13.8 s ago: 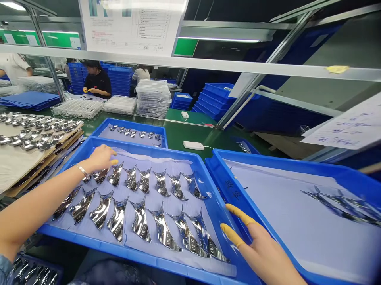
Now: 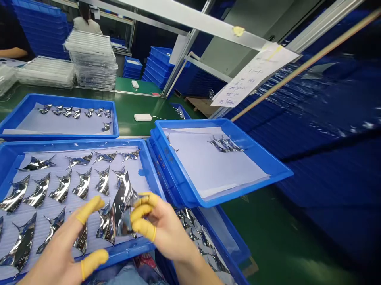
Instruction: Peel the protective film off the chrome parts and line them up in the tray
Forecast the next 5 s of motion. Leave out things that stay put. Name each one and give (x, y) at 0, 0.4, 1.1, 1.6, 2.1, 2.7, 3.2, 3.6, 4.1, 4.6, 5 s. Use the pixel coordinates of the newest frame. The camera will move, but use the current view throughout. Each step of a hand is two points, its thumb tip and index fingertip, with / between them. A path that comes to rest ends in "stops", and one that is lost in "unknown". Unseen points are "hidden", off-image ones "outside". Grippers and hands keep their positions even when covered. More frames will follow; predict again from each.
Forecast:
curved chrome part: (124, 206) (121, 215) (118, 219) (118, 222) (120, 231) (120, 250) (121, 244) (124, 217) (128, 216) stops
left hand: (98, 242)/(95, 200) (116, 256)/(116, 245) (123, 243)/(126, 230) (121, 243)/(123, 231) (112, 232)/(121, 221) (102, 216)/(114, 218) (106, 219)/(117, 218) (120, 241)/(125, 227) (121, 256)/(125, 231) (123, 257)/(126, 241) (120, 256)/(127, 231)
right hand: (127, 222)/(127, 205) (126, 259)/(120, 231) (124, 248)/(114, 232) (125, 241)/(123, 241) (124, 238)/(122, 240) (122, 237)/(116, 240) (124, 235)/(121, 239) (126, 227)/(123, 228) (139, 211)/(135, 215) (142, 204)/(136, 210) (142, 201)/(137, 210)

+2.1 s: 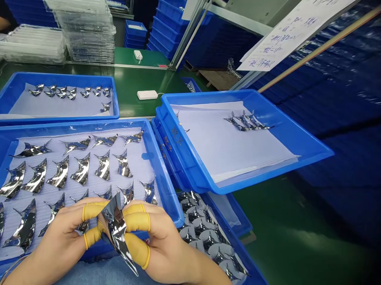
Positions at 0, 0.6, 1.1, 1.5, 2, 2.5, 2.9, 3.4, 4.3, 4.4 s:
curved chrome part: (115, 226) (117, 250) (119, 241) (122, 210) (127, 207) (130, 208) (130, 207) (142, 212) (126, 221) (127, 221)
left hand: (109, 224)/(119, 214) (98, 207)/(110, 210) (103, 210)/(113, 210) (118, 234)/(122, 220) (119, 250)/(123, 224) (121, 252)/(124, 236) (118, 250)/(125, 226) (108, 247)/(119, 228) (109, 216)/(117, 212) (110, 218)/(116, 212)
right hand: (119, 238)/(116, 240) (116, 236)/(108, 240) (119, 233)/(115, 239) (122, 224)/(120, 223) (138, 207)/(134, 207) (142, 197)/(136, 202) (142, 193)/(137, 201) (134, 194)/(138, 199) (131, 206)/(128, 212) (129, 208)/(126, 215)

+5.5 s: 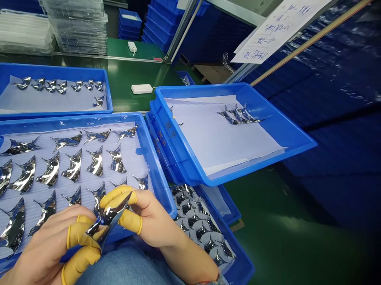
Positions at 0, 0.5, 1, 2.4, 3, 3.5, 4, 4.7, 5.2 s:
curved chrome part: (108, 221) (110, 219) (131, 156) stops
curved chrome part: (116, 160) (116, 160) (116, 160) (89, 221) (90, 231) (91, 245) (89, 252) (92, 228) (92, 211)
left hand: (96, 253)/(108, 240) (96, 224)/(103, 222) (78, 236)/(89, 215) (79, 252)/(80, 245) (75, 233)/(84, 218) (67, 220)/(79, 215) (64, 210)/(80, 209) (73, 217)/(87, 208) (71, 217)/(83, 208)
right hand: (112, 214)/(105, 216) (111, 222)/(117, 218) (124, 152)/(129, 150) (62, 266)/(88, 250) (75, 245)/(82, 247) (74, 248)/(75, 245) (81, 241)/(75, 243) (94, 256)/(91, 236) (89, 248)/(105, 241)

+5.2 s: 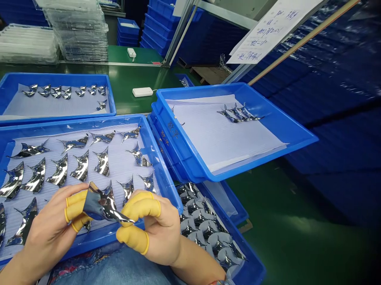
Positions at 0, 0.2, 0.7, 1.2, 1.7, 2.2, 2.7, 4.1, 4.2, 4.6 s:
curved chrome part: (104, 207) (106, 217) (107, 222) (107, 202) (114, 200) (115, 200) (113, 202) (97, 217) (96, 217) (91, 222)
left hand: (85, 212)/(96, 204) (81, 211)/(96, 202) (82, 214)/(96, 206) (96, 231)/(105, 212) (96, 235)/(103, 210) (96, 237)/(105, 219) (93, 243)/(103, 227) (85, 216)/(96, 207) (83, 217)/(96, 211) (77, 224)/(86, 219)
right hand: (108, 234)/(123, 228) (112, 228)/(125, 226) (113, 222)/(104, 218) (111, 210)/(107, 212) (121, 197)/(120, 199) (124, 188)/(124, 197) (122, 188)/(119, 191) (108, 207)/(108, 211) (107, 209)/(107, 213) (105, 221)/(104, 213)

